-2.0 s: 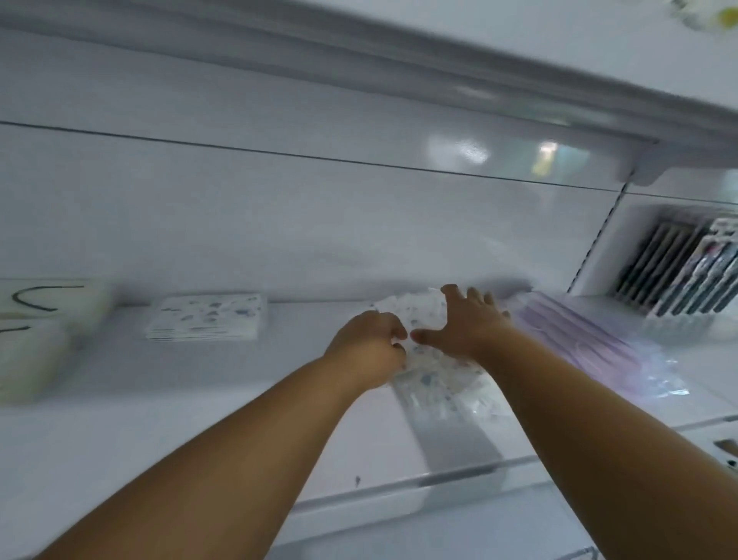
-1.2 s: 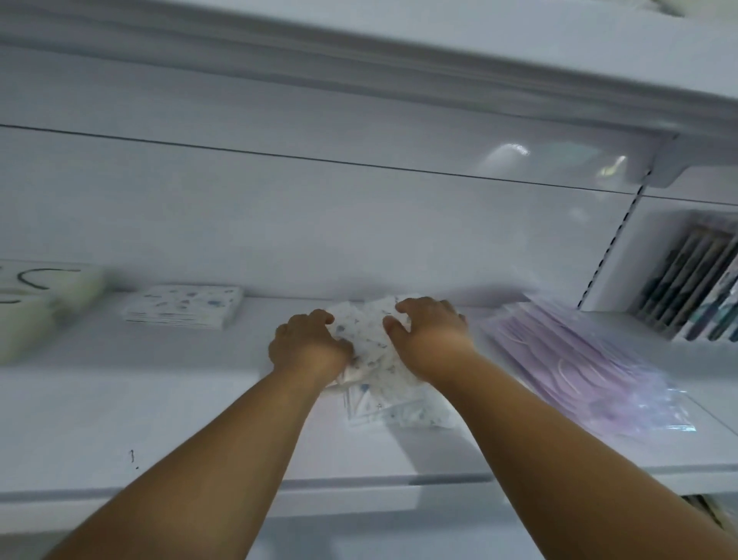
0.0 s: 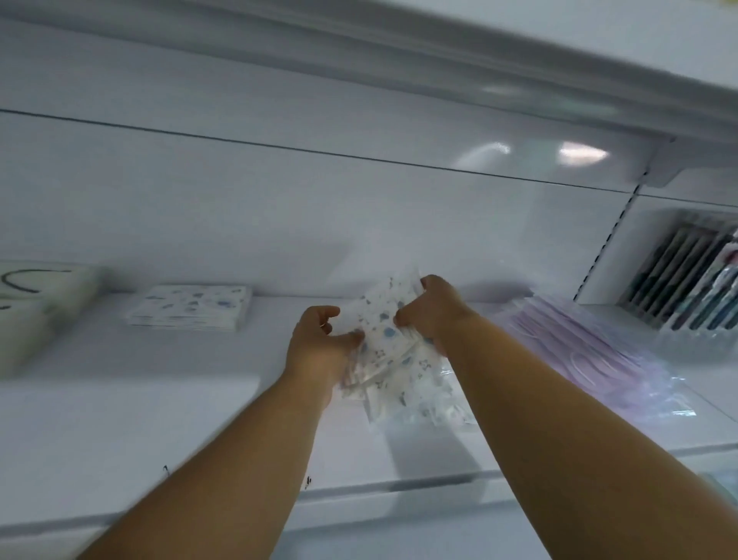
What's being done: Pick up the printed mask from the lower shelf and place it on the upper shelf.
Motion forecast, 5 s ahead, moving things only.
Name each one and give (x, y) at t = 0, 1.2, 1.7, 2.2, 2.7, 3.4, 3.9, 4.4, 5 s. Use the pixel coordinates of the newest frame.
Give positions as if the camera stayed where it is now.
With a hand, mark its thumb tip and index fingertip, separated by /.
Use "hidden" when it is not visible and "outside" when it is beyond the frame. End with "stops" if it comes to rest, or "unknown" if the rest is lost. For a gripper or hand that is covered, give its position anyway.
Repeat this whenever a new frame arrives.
bunch of white printed masks: (383, 329) (193, 356) (179, 344) (176, 340) (160, 313) (170, 364) (170, 369) (189, 286) (189, 283)
left hand: (361, 327)/(341, 309) (170, 334)/(156, 303) (188, 310)/(159, 269) (173, 328)/(164, 305) (102, 324)/(74, 278) (95, 359)/(109, 349) (98, 364)/(73, 350) (130, 275)/(139, 276) (172, 317)/(190, 292)
right hand: (397, 319)/(409, 301) (254, 316)/(247, 316) (231, 288)/(224, 300) (210, 307)/(199, 322) (227, 319)/(238, 332) (248, 354)/(236, 353) (252, 352)/(254, 366) (246, 283)/(231, 285) (189, 317)/(200, 276)

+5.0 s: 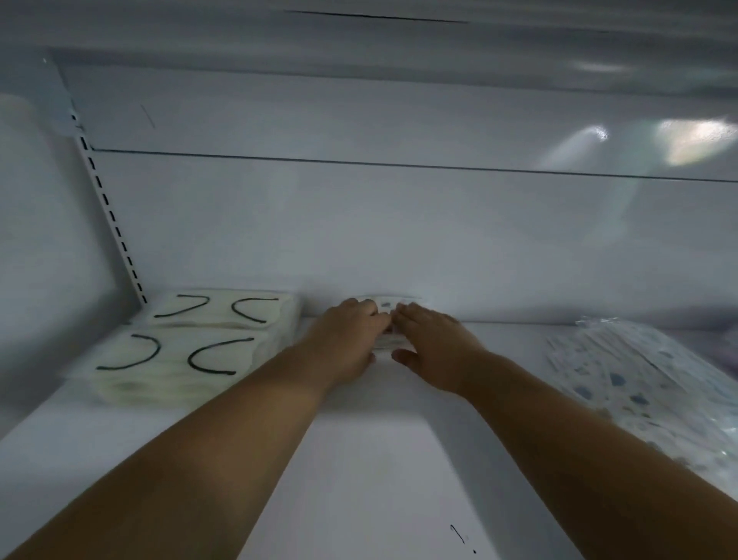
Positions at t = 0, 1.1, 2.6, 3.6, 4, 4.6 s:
bunch of white printed masks: hidden hidden (613, 403) (563, 383) (461, 354) (404, 347)
left hand: (377, 347)/(388, 321) (473, 358)/(485, 341) (640, 406)/(616, 369) (621, 376)/(585, 326) (493, 377)/(428, 311) (413, 365)/(387, 321)
right hand: (392, 347)/(392, 304) (507, 329)/(500, 302) (711, 379)/(684, 371) (624, 366)/(610, 341) (514, 353)/(516, 323) (471, 373)/(476, 365)

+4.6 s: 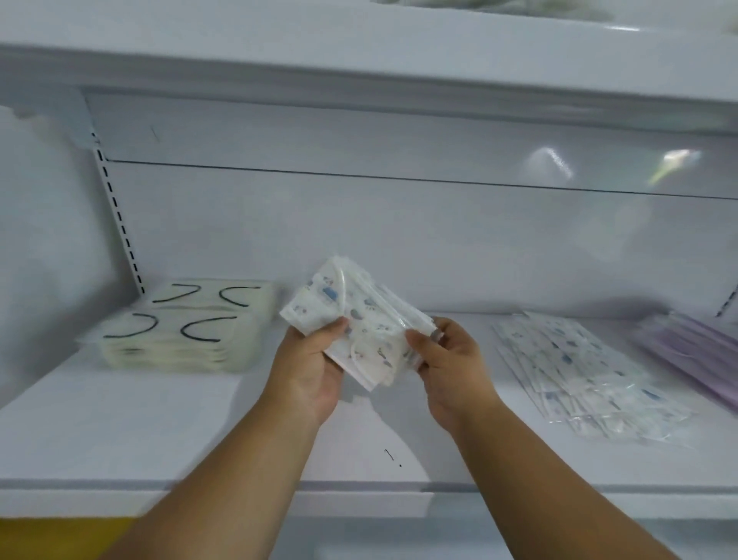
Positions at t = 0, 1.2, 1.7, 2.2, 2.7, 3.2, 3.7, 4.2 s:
bunch of white printed masks: (360, 321) (356, 360) (355, 353) (322, 347) stops
bunch of white printed masks: hidden hidden hidden hidden (554, 358) (569, 360) (570, 360) (532, 354)
left hand: (357, 325)/(342, 296) (301, 348)/(302, 335) (305, 341)/(303, 337) (368, 347)/(383, 340) (532, 375)/(529, 367) (564, 345)/(550, 357) (581, 353)/(550, 354) (538, 357)/(516, 331)
right hand: (407, 336)/(412, 331) (397, 347)/(411, 342) (391, 343)/(401, 337) (427, 333)/(432, 333) (562, 350)/(565, 337) (593, 366)/(595, 385) (605, 354)/(583, 343) (590, 329)/(584, 313)

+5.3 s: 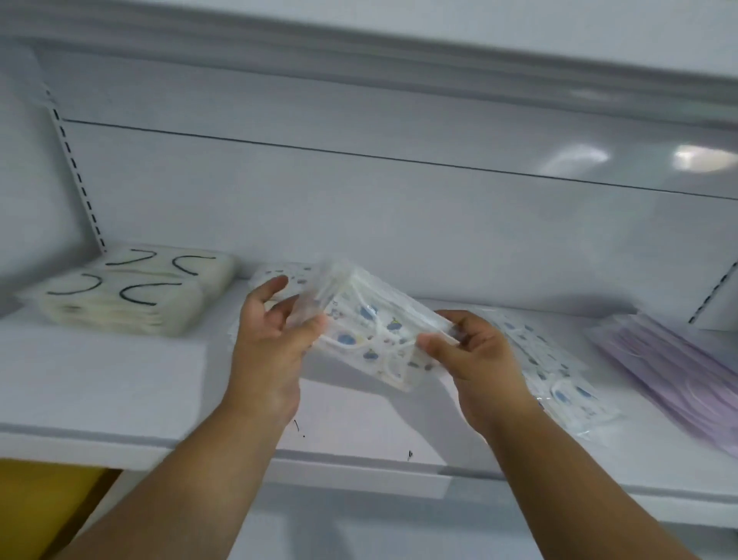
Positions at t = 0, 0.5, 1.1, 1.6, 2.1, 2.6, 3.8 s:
bunch of white printed masks: (371, 327) (371, 372) (368, 375) (283, 328) (293, 313) (291, 306) (291, 306)
left hand: (331, 320)/(297, 283) (315, 370)/(320, 363) (299, 377)/(301, 379) (228, 317)/(228, 316) (242, 291)/(249, 295) (269, 347)/(289, 320) (498, 363)/(470, 336)
right hand: (419, 340)/(421, 320) (424, 363)/(422, 352) (430, 368)/(432, 378) (338, 316)/(344, 318) (347, 310)/(339, 314) (305, 348)/(310, 329) (498, 350)/(503, 336)

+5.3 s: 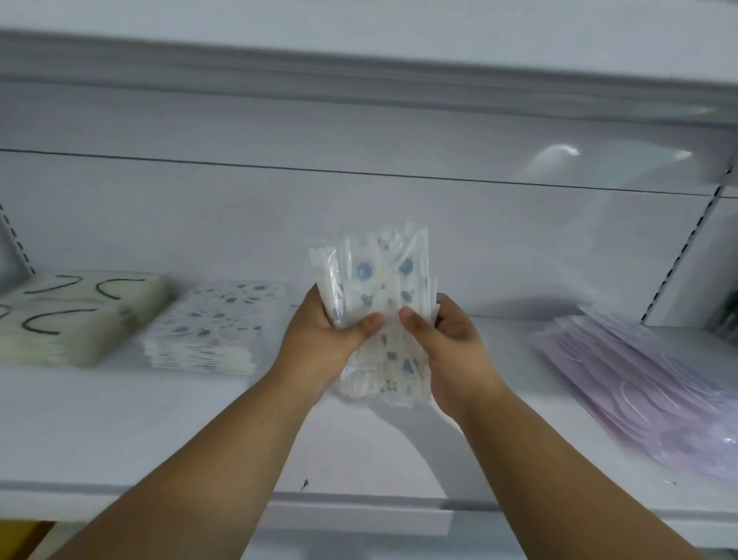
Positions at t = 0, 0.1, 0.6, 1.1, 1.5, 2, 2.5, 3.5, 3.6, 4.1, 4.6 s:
bunch of white printed masks: (378, 314) (372, 338) (371, 351) (378, 330) (389, 316) (360, 315) (371, 368) (222, 274) (221, 271) (235, 286) (229, 285)
left hand: (385, 314)/(366, 285) (375, 319)/(350, 294) (351, 322)/(341, 322) (331, 290)/(333, 297) (377, 306)/(372, 293) (366, 324)/(359, 297) (337, 362)/(322, 343) (173, 266)/(183, 271) (173, 264)/(189, 269) (193, 282)/(204, 284) (218, 289)/(237, 290)
right hand: (402, 313)/(400, 301) (392, 327)/(394, 309) (410, 332)/(399, 327) (421, 317)/(411, 318) (410, 304)/(413, 288) (397, 347)/(397, 344) (409, 369)/(406, 345) (269, 269)/(282, 268) (267, 267)/(276, 267) (275, 283)/(277, 288) (258, 290)/(257, 297)

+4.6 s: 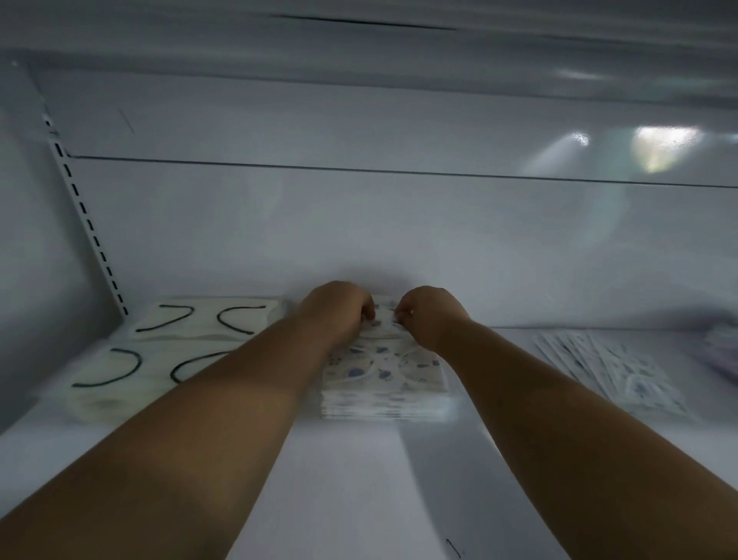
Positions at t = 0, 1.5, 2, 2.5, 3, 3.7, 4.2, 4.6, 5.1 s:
bunch of white printed masks: (611, 369) (565, 375) (528, 351) (434, 385) (390, 394) (385, 369) stops
left hand: (358, 314)/(374, 313) (586, 375)/(559, 362) (541, 345)/(522, 320) (418, 372)/(406, 341) (332, 408)/(316, 368) (323, 352)/(316, 335) (374, 398)/(367, 365) (371, 391)/(368, 360) (342, 319)/(350, 308)
right hand: (404, 314)/(399, 321) (630, 399)/(609, 382) (561, 364)/(552, 339) (453, 415)/(444, 392) (453, 396)/(457, 374) (450, 349)/(456, 340) (396, 391)/(421, 338) (398, 370)/(421, 333) (392, 330)/(398, 335)

